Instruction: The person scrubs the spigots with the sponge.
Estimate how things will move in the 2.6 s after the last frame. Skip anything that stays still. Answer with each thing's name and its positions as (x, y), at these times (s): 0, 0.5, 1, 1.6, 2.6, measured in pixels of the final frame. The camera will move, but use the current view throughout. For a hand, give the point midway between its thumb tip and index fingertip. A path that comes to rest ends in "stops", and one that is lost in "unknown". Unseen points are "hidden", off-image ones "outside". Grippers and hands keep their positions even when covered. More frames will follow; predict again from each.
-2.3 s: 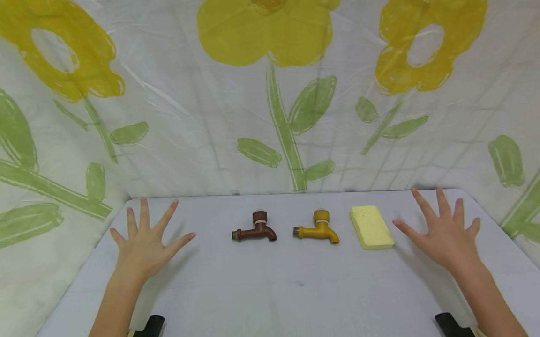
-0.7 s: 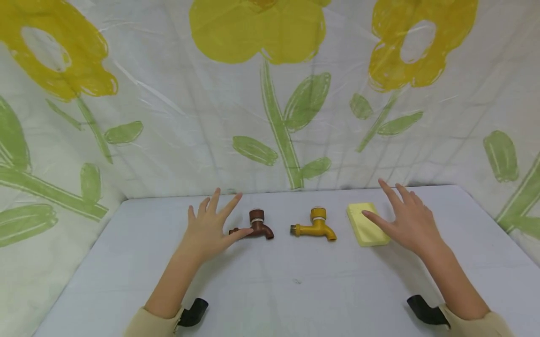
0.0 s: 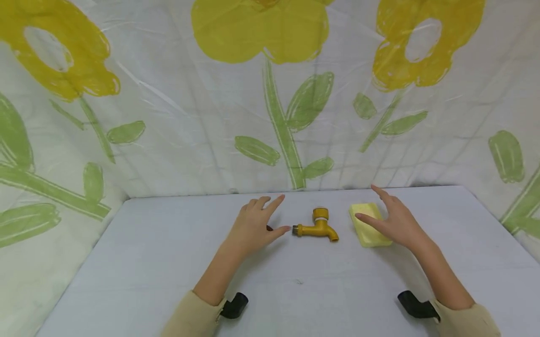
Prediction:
left hand: (284, 213) (301, 217) (314, 227) (312, 231) (310, 229)
right hand: (362, 201) (358, 205) (355, 211) (357, 214) (353, 211)

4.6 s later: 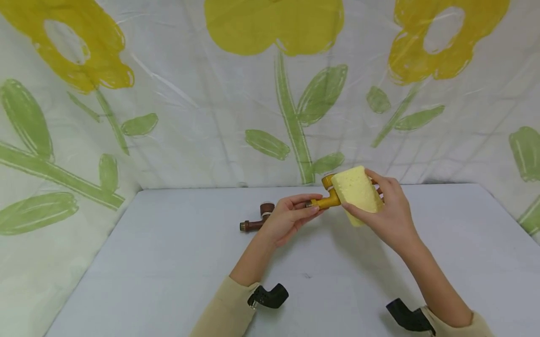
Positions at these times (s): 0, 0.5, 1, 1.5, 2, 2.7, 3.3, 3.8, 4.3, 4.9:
yellow spigot: (332, 198) (329, 199) (328, 195) (327, 189) (327, 188) (325, 190) (325, 183) (326, 178) (326, 177) (320, 182)
pale yellow sponge: (358, 195) (354, 192) (353, 194) (359, 198) (360, 199) (352, 198) (341, 201) (335, 205) (334, 206) (337, 210)
left hand: (315, 203) (315, 203) (312, 201) (307, 197) (307, 196) (307, 196) (308, 194) (308, 195) (309, 194) (300, 183)
right hand: (353, 188) (350, 187) (350, 188) (354, 191) (355, 193) (348, 193) (338, 198) (333, 201) (331, 202) (332, 207)

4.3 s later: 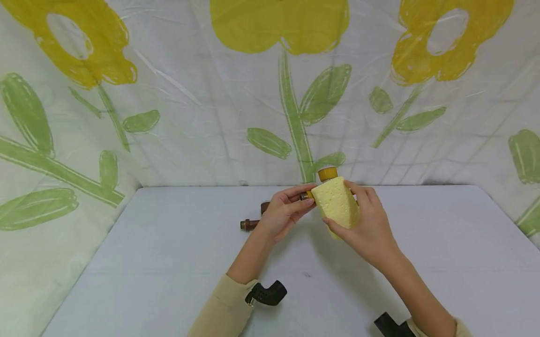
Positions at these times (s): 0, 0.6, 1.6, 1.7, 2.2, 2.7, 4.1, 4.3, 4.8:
yellow spigot: (327, 177) (321, 182) (311, 192) (311, 192) (311, 195) (310, 196) (310, 205) (313, 204) (316, 206)
pale yellow sponge: (336, 205) (338, 210) (331, 221) (332, 219) (333, 220) (333, 220) (349, 203) (356, 199) (359, 197)
left hand: (311, 194) (302, 182) (301, 183) (301, 183) (299, 181) (298, 181) (301, 187) (303, 188) (307, 190)
right hand: (332, 202) (334, 206) (324, 218) (325, 217) (327, 215) (326, 215) (346, 194) (355, 189) (357, 186)

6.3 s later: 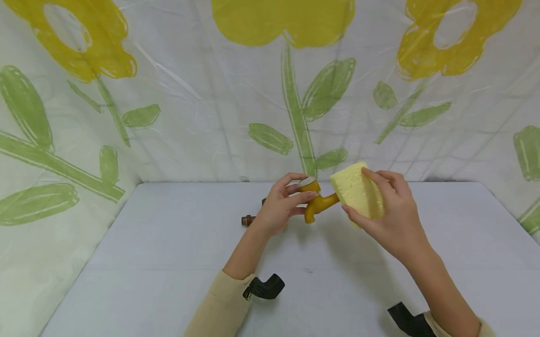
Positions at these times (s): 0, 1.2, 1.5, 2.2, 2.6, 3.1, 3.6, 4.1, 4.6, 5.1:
pale yellow sponge: (357, 194) (344, 197) (337, 200) (338, 199) (338, 199) (339, 199) (343, 198) (337, 208) (337, 210) (343, 209)
right hand: (351, 192) (339, 196) (332, 201) (336, 196) (337, 195) (338, 196) (338, 194) (332, 204) stops

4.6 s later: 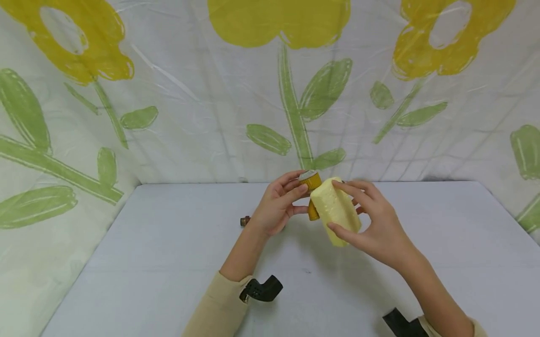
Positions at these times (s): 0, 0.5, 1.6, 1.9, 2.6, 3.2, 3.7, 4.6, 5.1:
pale yellow sponge: (335, 210) (340, 209) (343, 212) (340, 213) (340, 211) (343, 206) (348, 200) (345, 198) (348, 195)
right hand: (330, 204) (332, 204) (333, 208) (332, 211) (332, 211) (336, 209) (346, 191) (348, 189) (349, 188)

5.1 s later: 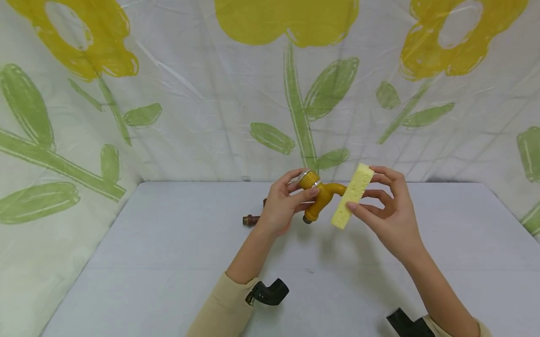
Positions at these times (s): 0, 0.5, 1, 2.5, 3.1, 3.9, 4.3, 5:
yellow spigot: (323, 194) (318, 187) (316, 182) (318, 183) (318, 182) (318, 179) (325, 182) (313, 175)
pale yellow sponge: (353, 196) (338, 204) (327, 213) (328, 212) (328, 212) (331, 213) (338, 207) (334, 223)
left hand: (310, 180) (303, 174) (301, 171) (304, 172) (304, 174) (299, 174) (305, 178) (294, 171)
right hand: (354, 188) (341, 197) (329, 204) (332, 205) (333, 205) (332, 205) (338, 196) (328, 213)

